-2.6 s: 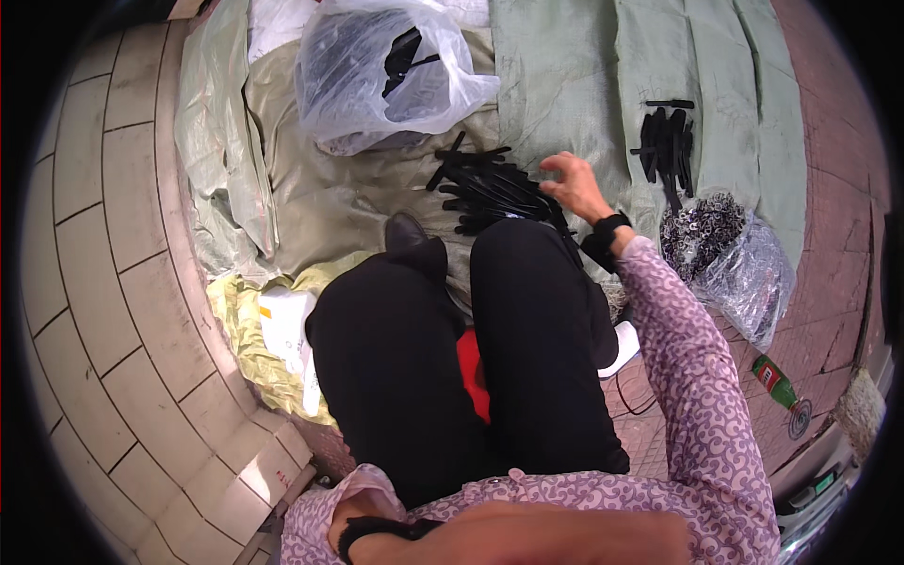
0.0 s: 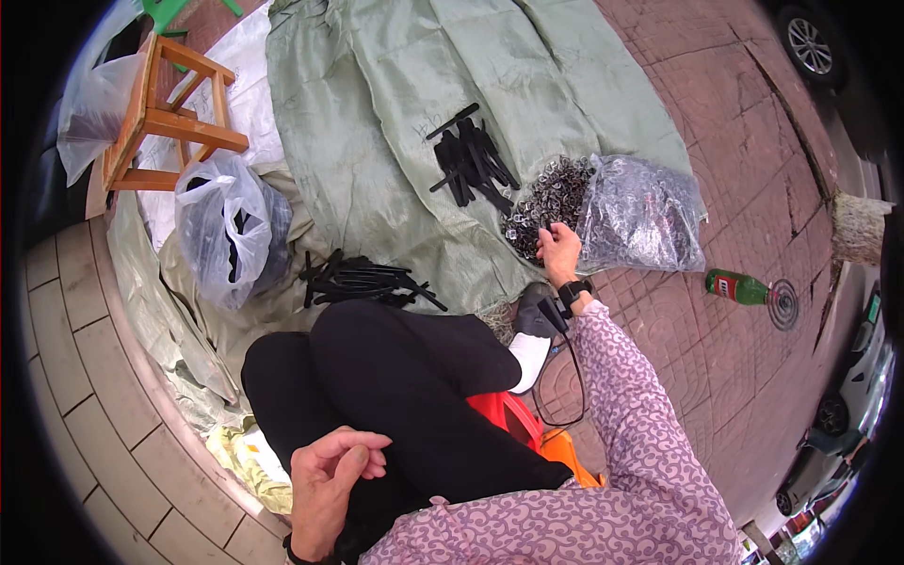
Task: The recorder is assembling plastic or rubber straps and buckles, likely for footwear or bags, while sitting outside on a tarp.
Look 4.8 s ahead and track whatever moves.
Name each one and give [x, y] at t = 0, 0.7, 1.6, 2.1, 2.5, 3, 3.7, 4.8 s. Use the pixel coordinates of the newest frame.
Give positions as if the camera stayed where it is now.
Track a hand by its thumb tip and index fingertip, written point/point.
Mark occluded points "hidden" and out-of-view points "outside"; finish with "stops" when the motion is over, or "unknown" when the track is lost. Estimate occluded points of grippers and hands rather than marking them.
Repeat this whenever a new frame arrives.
black strap: hidden [519, 516] [496, 544] [564, 494] [624, 493] [616, 521] [580, 505] [609, 497]
small metal buckle: hidden [478, 505] [466, 554] hidden hidden hidden hidden hidden
left hand: [362, 447]/[382, 445] [475, 518]/[486, 497] [444, 540]/[451, 557] [521, 537]/[538, 537] [581, 536]/[595, 519] [572, 523]/[577, 494] [552, 514]/[554, 479] [591, 562]/[604, 532]
right hand: [541, 228]/[543, 230] [496, 501]/[485, 497] [479, 552]/[467, 551] [534, 515]/[532, 513] [595, 515]/[589, 507] [587, 544]/[587, 530] [563, 522]/[580, 497] [579, 512]/[585, 503]

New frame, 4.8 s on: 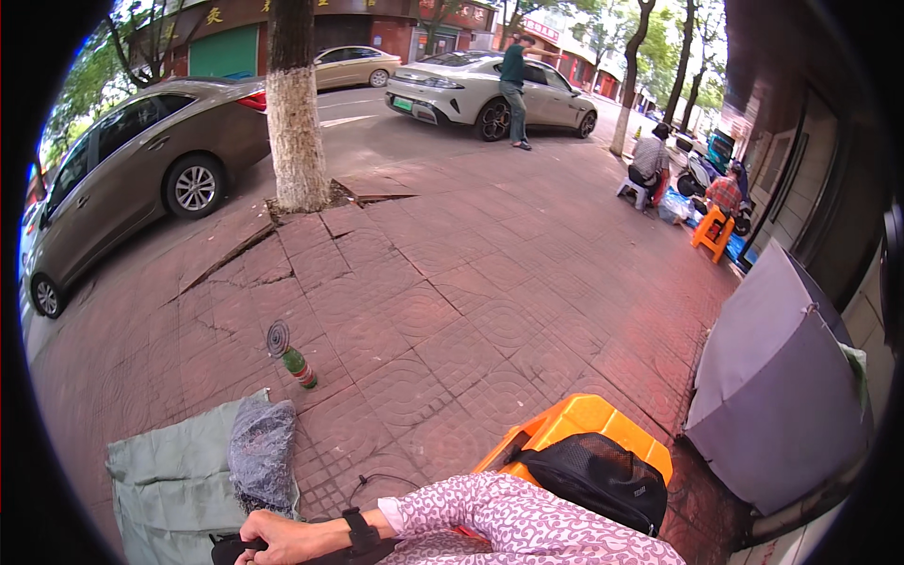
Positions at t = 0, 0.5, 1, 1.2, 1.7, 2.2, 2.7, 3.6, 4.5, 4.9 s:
black strap: [254, 544] [256, 551] [257, 558] [258, 563] outside outside outside outside outside outside
left hand: [250, 562]/[248, 552] outside/[260, 560] outside outside outside outside outside outside outside outside
right hand: [257, 560]/[266, 555] [265, 560]/[271, 563] outside outside outside outside outside outside outside outside

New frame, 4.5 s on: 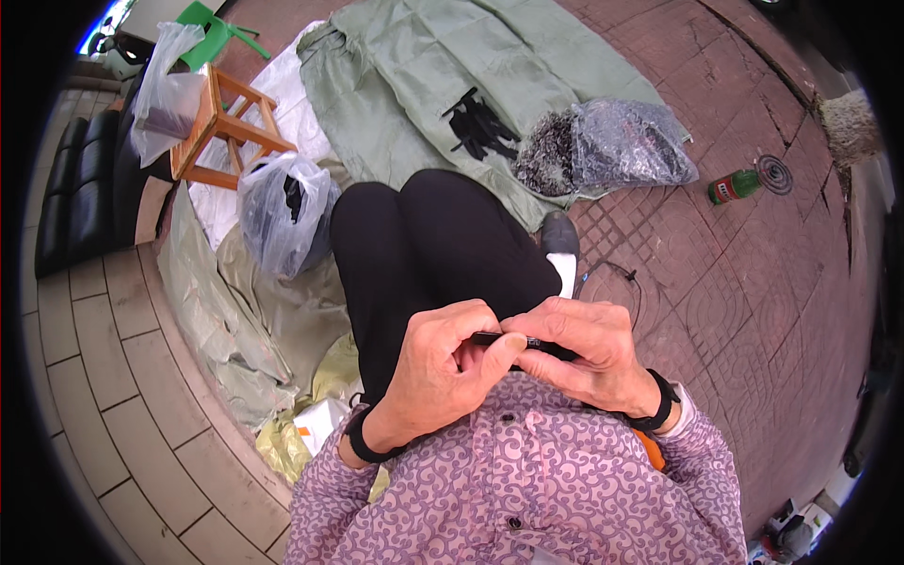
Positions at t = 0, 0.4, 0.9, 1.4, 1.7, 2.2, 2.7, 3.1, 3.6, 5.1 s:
black strap: [537, 345] [535, 400] [535, 409] [534, 391] [531, 355] [516, 352] [516, 359] [539, 352] [543, 339] [538, 342]
small metal buckle: [518, 364] [521, 399] [522, 409] [516, 393] [523, 356] [520, 342] [508, 330] [523, 338] [524, 334] [539, 321]
left hand: [509, 333]/[490, 345] [504, 393]/[494, 405] [498, 408]/[492, 419] [498, 390]/[495, 409] [495, 377]/[499, 353] [512, 353]/[527, 323] [512, 346]/[515, 314] [516, 357]/[526, 326] [514, 349]/[526, 324] [521, 305]/[518, 308]
right hand: [517, 358]/[514, 326] [516, 408]/[506, 390] [518, 423]/[511, 405] [518, 410]/[514, 389] [523, 379]/[519, 347] [530, 372]/[505, 335] [527, 356]/[513, 346] [544, 345]/[534, 342] [552, 329]/[551, 331] [542, 337]/[540, 300]

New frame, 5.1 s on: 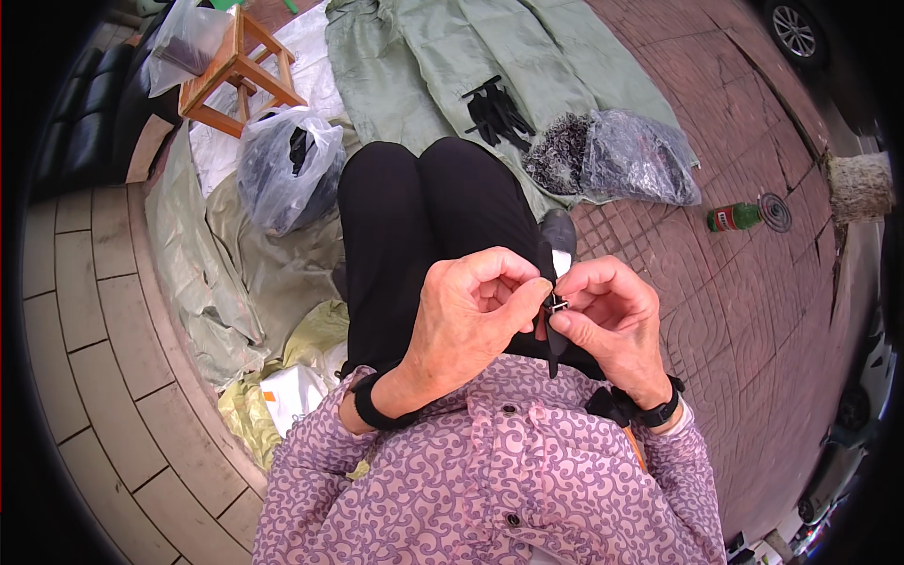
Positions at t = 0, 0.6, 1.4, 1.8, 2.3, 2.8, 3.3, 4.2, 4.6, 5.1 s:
black strap: [552, 325] [564, 317] [566, 331] [561, 330] [548, 307] [551, 295] [556, 297] [538, 302] [515, 263] [529, 284]
small metal buckle: [557, 304] [562, 297] [552, 296] [544, 295] [537, 284] [541, 270] [546, 272] hidden hidden [526, 250]
left hand: [541, 284]/[536, 288] [541, 263]/[537, 283] [539, 286]/[522, 293] [530, 290]/[513, 302] [535, 295]/[528, 282] [534, 289]/[528, 259] [536, 294]/[523, 271] [530, 276]/[518, 266] [505, 228]/[498, 231] [512, 251]/[506, 241]
right hand: [558, 320]/[561, 283] [563, 308]/[565, 286] [552, 308]/[555, 293] [547, 305]/[552, 288] [543, 294]/[549, 278] [544, 278]/[556, 266] [547, 283]/[561, 280] [558, 264]/[549, 271] [543, 274]/[515, 258] [530, 291]/[519, 274]

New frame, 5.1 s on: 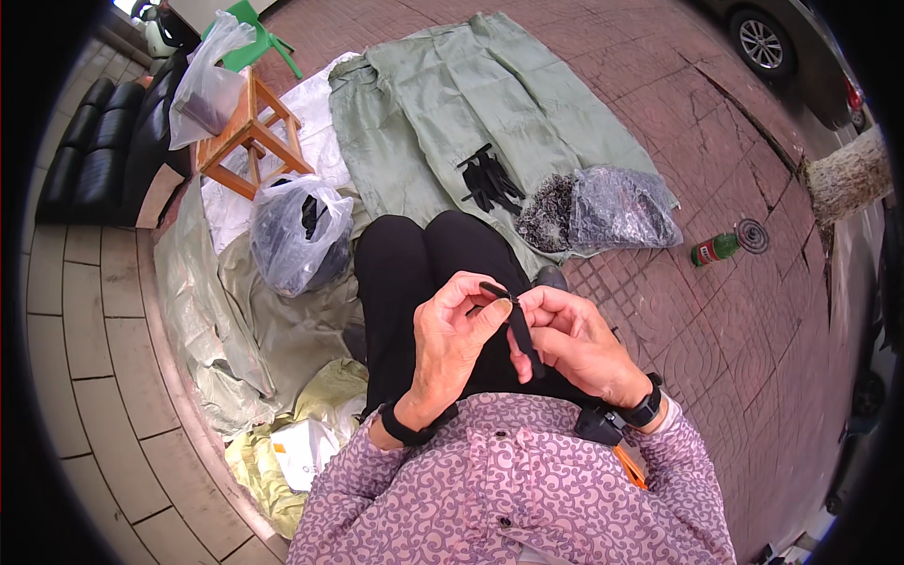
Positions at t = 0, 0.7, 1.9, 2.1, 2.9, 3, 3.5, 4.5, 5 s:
black strap: [520, 328] [524, 344] [505, 411] [505, 417] [517, 406] [512, 408] [505, 422] [508, 313] [521, 284]
small metal buckle: [516, 301] [509, 340] hidden hidden [497, 408] [492, 413] [492, 425] [516, 318] [518, 306]
left hand: [504, 302]/[498, 294] [513, 356]/[501, 330] [510, 413]/[508, 405] [508, 419]/[506, 412] [518, 422]/[513, 396] [519, 426]/[511, 404] [523, 438]/[509, 421] [516, 340]/[521, 322] [518, 315]/[517, 305]
right hand: [520, 333]/[511, 320] [530, 352]/[533, 346] [536, 416]/[531, 407] [535, 422]/[532, 415] [528, 408]/[527, 394] [527, 415]/[523, 413] [535, 419]/[527, 416] [538, 328]/[527, 331] [545, 302]/[540, 283]

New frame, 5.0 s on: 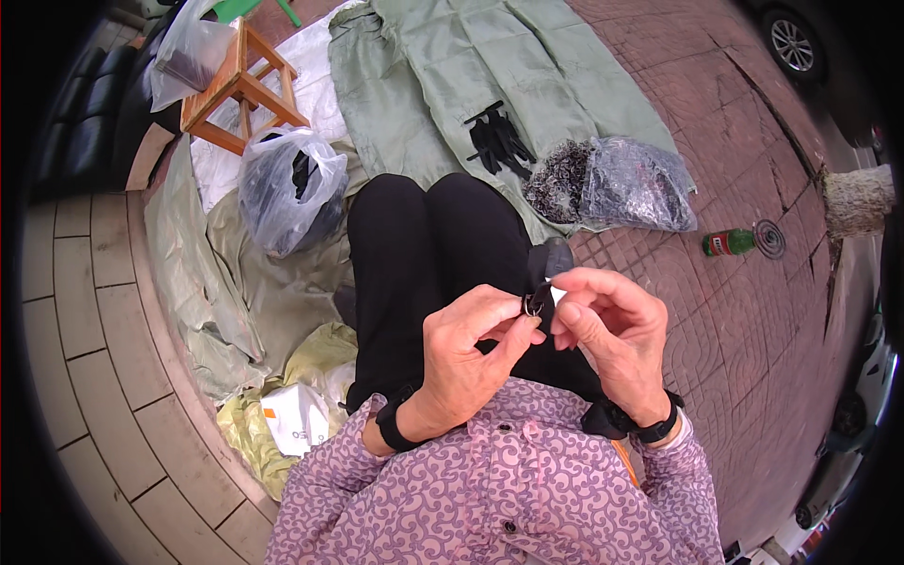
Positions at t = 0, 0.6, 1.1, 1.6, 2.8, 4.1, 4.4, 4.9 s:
black strap: [538, 282] [540, 291] [541, 307] [541, 308] [539, 307] [575, 258] [529, 175] [518, 169]
small metal buckle: [531, 305] [534, 312] [537, 331] [539, 333] [537, 330] [595, 239] hidden hidden
left hand: [530, 316]/[531, 305] [526, 319]/[523, 312] [528, 333]/[526, 325] [528, 338]/[529, 335] [534, 342]/[533, 332] [517, 332]/[517, 341] [390, 308]/[403, 316] [283, 379]/[296, 403]
right hand: [565, 308]/[560, 284] [565, 306]/[558, 310] [557, 326]/[562, 330] [558, 321]/[559, 319] [552, 305]/[532, 300] [604, 224]/[599, 230] [540, 144]/[543, 147] [436, 228]/[436, 223]

